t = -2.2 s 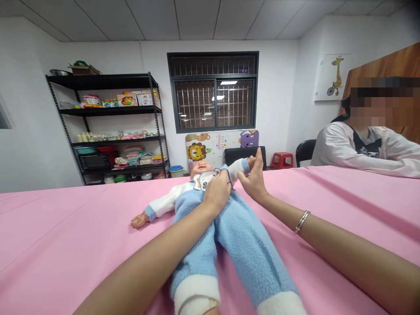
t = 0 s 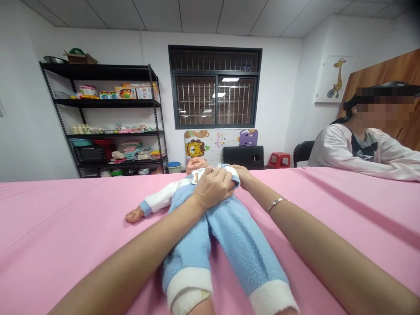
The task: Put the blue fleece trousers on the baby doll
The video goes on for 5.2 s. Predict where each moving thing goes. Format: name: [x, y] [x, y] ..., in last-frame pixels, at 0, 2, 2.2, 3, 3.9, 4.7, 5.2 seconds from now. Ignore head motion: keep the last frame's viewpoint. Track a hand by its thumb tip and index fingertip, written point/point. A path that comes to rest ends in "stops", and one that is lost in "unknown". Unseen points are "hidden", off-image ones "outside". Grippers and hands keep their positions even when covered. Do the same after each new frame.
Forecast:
left hand: [233, 185]/[227, 179] [193, 160]/[192, 162] [191, 162]/[191, 165] [184, 190]/[179, 201] [180, 186]/[178, 189] [181, 189]/[181, 190] [183, 189]/[182, 191]

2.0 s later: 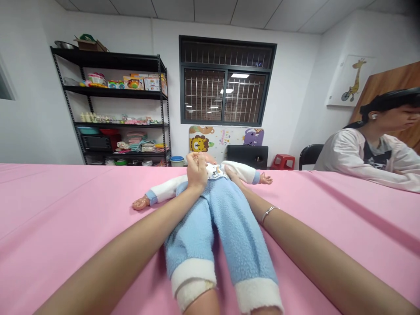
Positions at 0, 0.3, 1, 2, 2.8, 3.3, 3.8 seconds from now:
left hand: [201, 153]/[199, 156] [198, 155]/[197, 159] [190, 182]/[184, 193] [186, 178]/[182, 181] [186, 181]/[185, 183] [188, 181]/[187, 184] [185, 180]/[184, 181]

